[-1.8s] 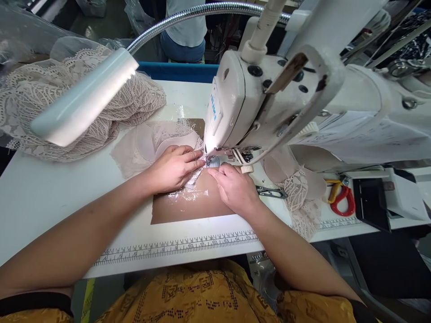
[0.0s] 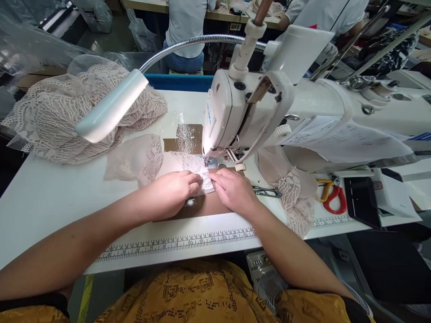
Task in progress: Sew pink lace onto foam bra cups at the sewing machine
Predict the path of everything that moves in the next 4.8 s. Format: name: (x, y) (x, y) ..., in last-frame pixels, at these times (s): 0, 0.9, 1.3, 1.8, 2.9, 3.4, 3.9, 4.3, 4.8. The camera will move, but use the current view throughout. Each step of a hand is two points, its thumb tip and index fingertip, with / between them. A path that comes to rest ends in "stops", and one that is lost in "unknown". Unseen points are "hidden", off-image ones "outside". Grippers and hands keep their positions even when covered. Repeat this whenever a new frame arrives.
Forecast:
pink foam bra cup with lace: (185, 174) (184, 169) (184, 163) (181, 158) (172, 153) (177, 213) (179, 214) (176, 225) (176, 231)
small black thread snips: (266, 191) (266, 191) (266, 191) (266, 191) (266, 191) (253, 190) (255, 188) (217, 194) (197, 192)
left hand: (189, 193)/(196, 192) (199, 190)/(205, 181) (200, 185)/(205, 173) (194, 177)/(204, 170) (191, 169)/(194, 157) (185, 254)/(202, 232) (184, 193)/(188, 176) (187, 196)/(185, 199) (192, 200)/(181, 206)
right hand: (218, 182)/(206, 175) (210, 188)/(213, 194) (210, 186)/(208, 188) (210, 185)/(206, 177) (209, 183)/(204, 171) (265, 199)/(256, 187) (263, 196)/(250, 181) (212, 195)/(201, 183) (194, 199)/(184, 189)

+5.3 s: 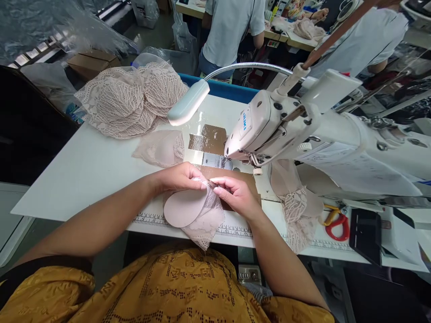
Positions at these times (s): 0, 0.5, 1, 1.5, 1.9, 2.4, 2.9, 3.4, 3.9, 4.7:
pink foam bra cup with lace: (193, 212) (193, 214) (200, 199) (210, 192) (205, 175) (204, 172) (204, 166) (204, 165) (202, 158) (210, 214)
small black thread snips: (216, 186) (213, 183) (237, 190) (224, 187) (223, 182) (224, 189) (223, 188) (223, 187) (224, 183) (230, 189)
left hand: (210, 189)/(201, 192) (211, 191)/(195, 193) (215, 177)/(211, 180) (216, 186)/(219, 179) (208, 175)/(221, 170) (213, 177)/(223, 173) (211, 175)/(224, 173) (211, 174)/(224, 172) (213, 170)/(222, 165) (207, 205)/(210, 190)
right hand: (213, 189)/(207, 182) (212, 185)/(207, 182) (228, 190)/(229, 193) (227, 187)/(219, 178) (226, 183)/(220, 171) (225, 187)/(218, 179) (227, 188)/(219, 177) (226, 186)/(219, 176) (229, 185)/(221, 170) (221, 193)/(215, 173)

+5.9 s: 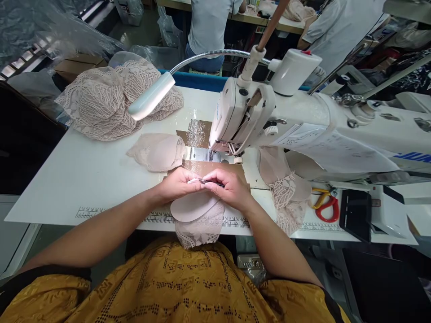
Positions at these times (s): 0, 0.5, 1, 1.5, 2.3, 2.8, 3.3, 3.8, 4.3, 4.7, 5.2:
pink foam bra cup with lace: (198, 214) (197, 209) (235, 215) (230, 221) stops
pink foam bra cup with lace: (157, 152) (154, 149) (168, 189) (170, 197) (171, 203) (171, 203) (169, 195) (172, 201) (172, 198) (173, 201) (183, 197)
small black thread snips: (211, 182) (208, 184) (233, 189) (204, 176) (201, 175) (205, 169) (199, 180) (203, 176) (206, 172) (199, 176) (210, 172)
left hand: (208, 187)/(203, 192) (182, 158)/(182, 150) (184, 164)/(182, 167) (188, 176)/(193, 167) (195, 178)/(196, 183) (197, 181)/(196, 187) (171, 173)/(170, 175) (189, 179)/(189, 176) (191, 176)/(192, 178) (193, 178)/(193, 181) (187, 178)/(187, 179)
right hand: (205, 184)/(203, 183) (203, 192)/(195, 184) (227, 192)/(225, 196) (192, 177)/(196, 181) (198, 179)/(194, 174) (197, 173)/(197, 169) (194, 180)/(199, 189) (193, 176)/(194, 180) (201, 174)/(196, 168) (195, 178)/(192, 176) (200, 175)/(206, 175)

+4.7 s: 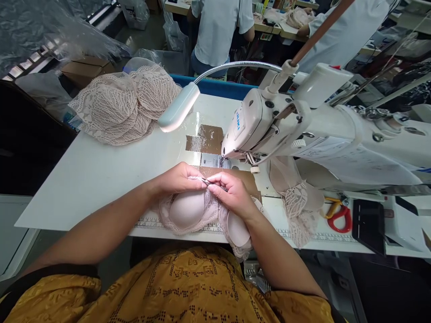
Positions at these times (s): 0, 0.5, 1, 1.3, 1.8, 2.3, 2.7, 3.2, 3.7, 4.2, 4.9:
pink foam bra cup with lace: (187, 209) (197, 206) (206, 190) (212, 192) (211, 181) (209, 176) (208, 170) (205, 168) (203, 163) (201, 159) (201, 157)
small black thread snips: (213, 184) (224, 180) (229, 186) (233, 185) (224, 182) (223, 181) (224, 182) (223, 184) (224, 183) (223, 182) (239, 180)
left hand: (208, 186)/(206, 188) (202, 186)/(200, 187) (205, 163)/(203, 165) (212, 173)/(212, 166) (209, 183)/(216, 173) (206, 179)/(219, 164) (203, 174)/(218, 165) (216, 181)/(221, 171) (216, 176)/(222, 171) (214, 173)/(222, 166) (209, 169)/(218, 160)
right hand: (210, 186)/(206, 183) (214, 183)/(220, 183) (228, 188)/(224, 189) (231, 187)/(230, 191) (227, 185)/(218, 177) (227, 184)/(218, 174) (227, 184)/(218, 174) (226, 185)/(218, 179) (228, 186)/(219, 176) (227, 185)/(219, 174) (230, 178)/(226, 175)

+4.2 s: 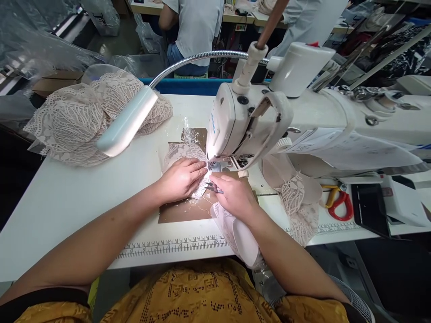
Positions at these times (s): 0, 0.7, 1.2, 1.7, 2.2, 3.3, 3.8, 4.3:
pink foam bra cup with lace: (240, 237) (240, 237) (247, 231) (249, 231) (232, 223) (70, 78) (122, 97) (122, 97)
pink foam bra cup with lace: (185, 169) (184, 165) (179, 185) (162, 206) (137, 209) (8, 87) (72, 130) (65, 126)
small black thread snips: (214, 188) (231, 185) (258, 207) (261, 212) (244, 200) (66, 78) hidden hidden
left hand: (202, 180)/(210, 171) (196, 176)/(206, 164) (173, 179)/(179, 174) (143, 193)/(146, 193) (107, 221)/(116, 225) (14, 113)/(7, 107) (85, 129)/(77, 101) (106, 183)/(112, 158)
right hand: (218, 190)/(209, 179) (219, 184)/(216, 180) (247, 209)/(246, 199) (250, 212)/(257, 213) (234, 200)/(234, 195) (95, 92)/(85, 89) (153, 151)/(140, 148) (276, 180)/(274, 178)

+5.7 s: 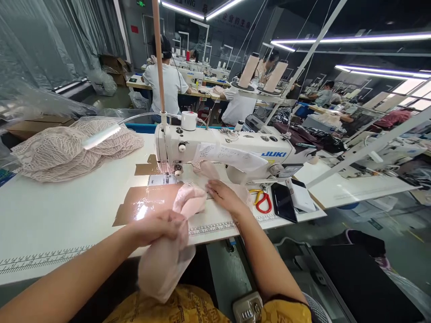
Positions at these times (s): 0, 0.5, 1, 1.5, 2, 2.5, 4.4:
small black thread snips: hidden hidden (129, 222) (151, 213) (204, 204) (213, 203) (213, 203)
pink foam bra cup with mesh and lace: (165, 265) (132, 270) (96, 275) (88, 279) (36, 231) (36, 231) hidden
pink foam bra cup with mesh and lace: (189, 203) (142, 212) (89, 222) (96, 218) (117, 200) (138, 223) (148, 268)
right hand: (210, 190)/(205, 187) (207, 184)/(202, 181) (119, 233)/(115, 229) (145, 217)/(142, 213) (197, 205)/(196, 197) (135, 225)/(133, 215) (142, 274)/(142, 267)

